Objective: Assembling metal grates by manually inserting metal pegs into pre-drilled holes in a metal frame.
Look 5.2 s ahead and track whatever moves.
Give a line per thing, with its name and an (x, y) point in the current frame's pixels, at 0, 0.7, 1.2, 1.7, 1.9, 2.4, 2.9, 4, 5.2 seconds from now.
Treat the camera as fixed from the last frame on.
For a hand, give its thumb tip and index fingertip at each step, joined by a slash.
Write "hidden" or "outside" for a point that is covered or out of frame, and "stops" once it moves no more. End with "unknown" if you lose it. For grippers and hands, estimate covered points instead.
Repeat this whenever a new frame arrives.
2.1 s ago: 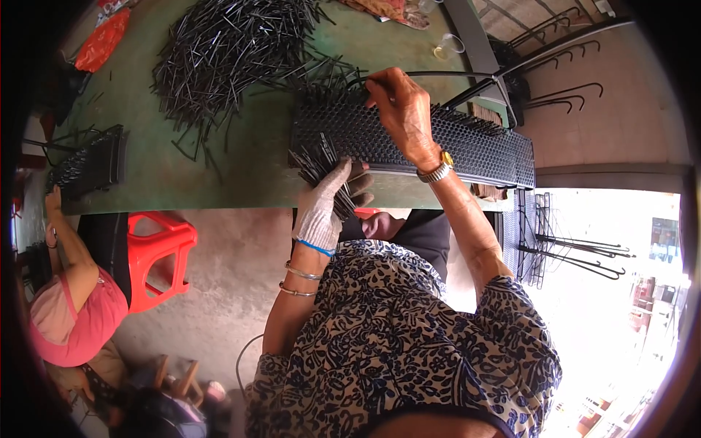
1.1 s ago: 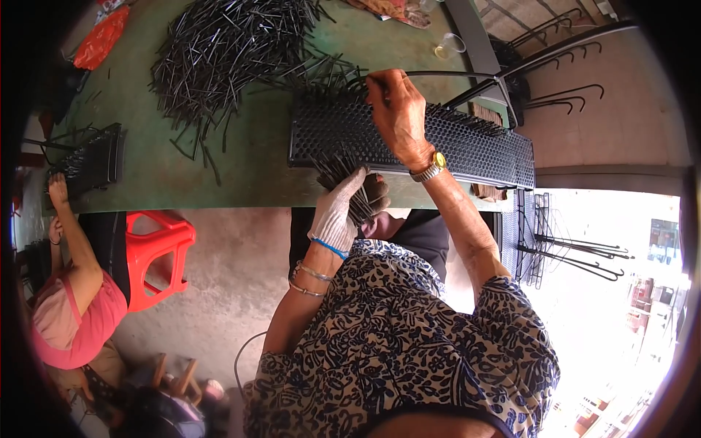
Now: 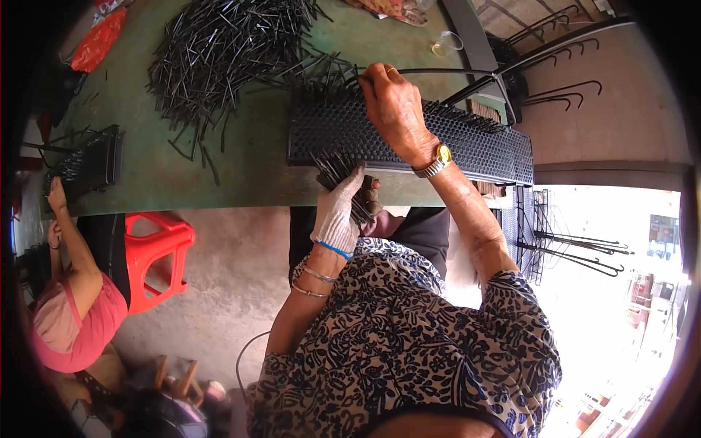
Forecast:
bundle of black metal pegs: (344, 181) (335, 172) (334, 170) (343, 170) (337, 171) (348, 182) (346, 175) (343, 170) (359, 170)
black metal peg: hidden hidden hidden (373, 160) (386, 118) (372, 95) (360, 89) hidden hidden
left hand: (359, 163)/(368, 178) (352, 163)/(360, 165) (352, 160)/(359, 158) (363, 162)/(368, 161) (355, 159)/(362, 160) (360, 165)/(369, 167) (360, 164)/(369, 166) (357, 158)/(366, 159) (380, 163)/(382, 162)
right hand: (364, 82)/(370, 78) (351, 93)/(349, 85) (357, 120)/(358, 112) (375, 135)/(369, 137) (397, 99)/(393, 95) (386, 82)/(384, 78) (369, 93)/(367, 85) (375, 94)/(378, 86) (388, 138)/(383, 141)

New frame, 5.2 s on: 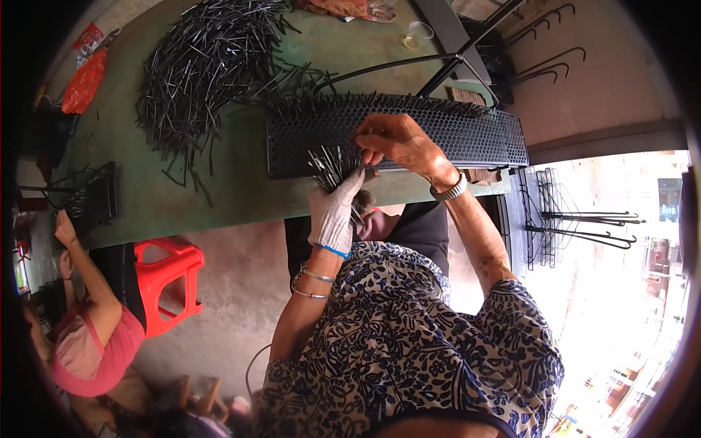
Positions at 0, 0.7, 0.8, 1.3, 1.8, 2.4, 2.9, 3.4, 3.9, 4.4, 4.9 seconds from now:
right hand: (361, 139)/(358, 143) (362, 89)/(363, 85) (357, 94)/(358, 88) (360, 133)/(359, 127) (371, 86)/(373, 82) (370, 122)/(370, 121) (378, 90)/(381, 83) (374, 97)/(376, 88) (368, 106)/(368, 97) (372, 135)/(368, 132) (381, 96)/(387, 89)

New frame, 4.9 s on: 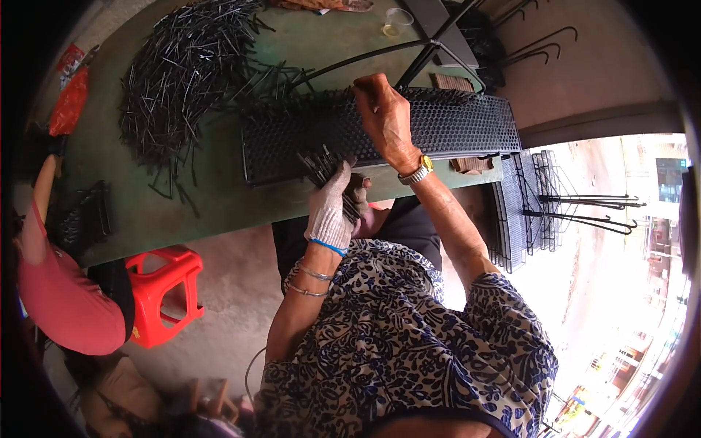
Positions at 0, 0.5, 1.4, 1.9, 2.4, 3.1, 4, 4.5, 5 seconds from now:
bundle of black metal pegs: (328, 173) (330, 170) (333, 168) (330, 171) (336, 179) (332, 167) (331, 170) (343, 177) (340, 176)
black metal peg: hidden hidden hidden (359, 155) (360, 98) (349, 96) hidden hidden hidden
black metal peg: hidden hidden hidden hidden hidden hidden (367, 137) (371, 94) (364, 92)
left hand: (344, 161)/(353, 166) (348, 159)/(356, 160) (353, 159)/(360, 163) (342, 156)/(357, 159) (349, 164)/(359, 167) (348, 158)/(358, 157) (352, 158)/(360, 163) (353, 167)/(367, 173) (353, 165)/(362, 169)
right hand: (356, 91)/(362, 82) (356, 86)/(362, 79) (348, 145)/(343, 139) (366, 127)/(361, 129) (370, 86)/(370, 80) (357, 100)/(357, 86) (377, 115)/(376, 115) (383, 84)/(383, 79) (377, 92)/(372, 82)

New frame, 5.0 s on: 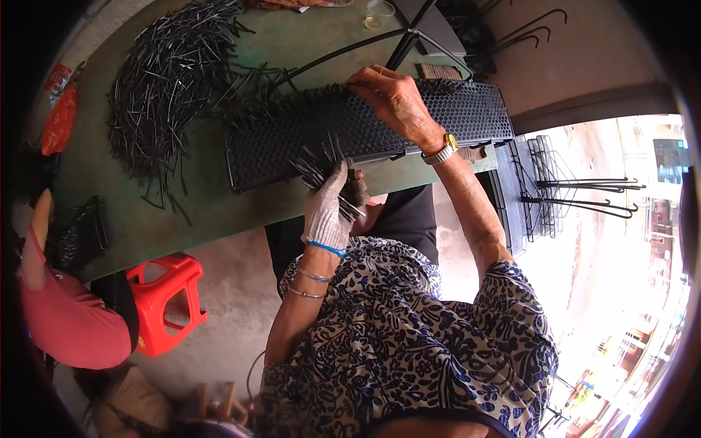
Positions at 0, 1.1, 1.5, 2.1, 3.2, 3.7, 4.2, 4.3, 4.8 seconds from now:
bundle of black metal pegs: (328, 175) (331, 164) (312, 162) (332, 168) (344, 165) (346, 169) (345, 161) (345, 158) (348, 164)
black metal peg: hidden (357, 149) (363, 136) (360, 84) hidden hidden hidden hidden hidden
left hand: (340, 162)/(350, 166) (353, 155)/(359, 157) (325, 144)/(337, 146) (350, 156)/(358, 161) (365, 154)/(377, 157) (367, 150)/(379, 159) (367, 148)/(378, 160) (368, 146)/(379, 159) (370, 147)/(384, 157)
right hand: (360, 87)/(354, 77) (362, 136)/(360, 140) (372, 117)/(371, 123) (366, 81)/(367, 75) (374, 89)/(373, 81) (386, 106)/(384, 101) (381, 87)/(383, 80) (374, 94)/(375, 87) (398, 103)/(399, 98)

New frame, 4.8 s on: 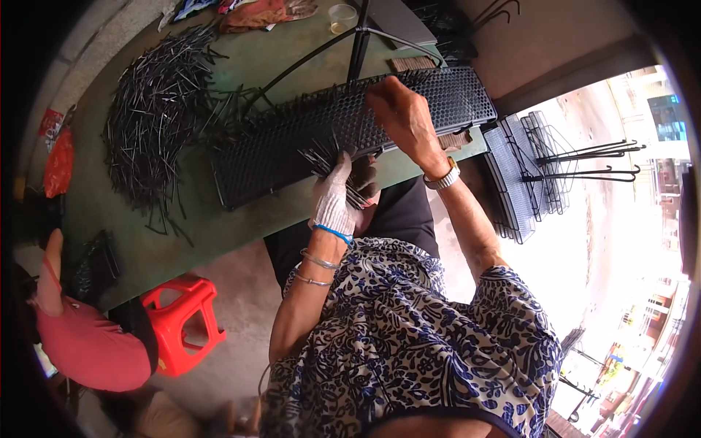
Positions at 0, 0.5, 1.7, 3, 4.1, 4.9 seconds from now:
bundle of black metal pegs: (330, 169) (339, 171) (346, 157) (355, 171) (351, 172) (351, 159)
left hand: (348, 150)/(364, 157) (351, 154)/(368, 162) (362, 149)/(377, 152) (365, 153)/(379, 156) (360, 157)/(371, 156) (363, 149)/(375, 151)
right hand: (367, 102)/(368, 97) (363, 77)/(364, 70) (361, 135)/(361, 135) (375, 76)/(374, 70) (363, 89)/(360, 81) (363, 84)/(366, 74)

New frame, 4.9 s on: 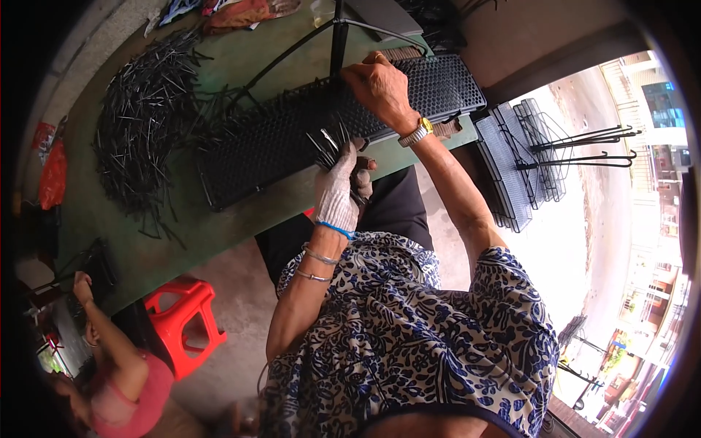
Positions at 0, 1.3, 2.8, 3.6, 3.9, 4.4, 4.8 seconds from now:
bundle of black metal pegs: (335, 153) (346, 164) (344, 151) (354, 157) (350, 160) (349, 154) (353, 152)
left hand: (347, 142)/(360, 144) (356, 145)/(366, 145) (358, 141)/(372, 143) (367, 138)/(379, 144) (359, 144)/(375, 147) (363, 141)/(380, 144) (367, 138)/(381, 140)
right hand: (344, 77)/(347, 67) (375, 62)/(373, 60) (353, 85)/(356, 75) (389, 66)/(387, 62) (382, 66)/(381, 62) (367, 71)/(366, 65) (367, 69)/(369, 61)

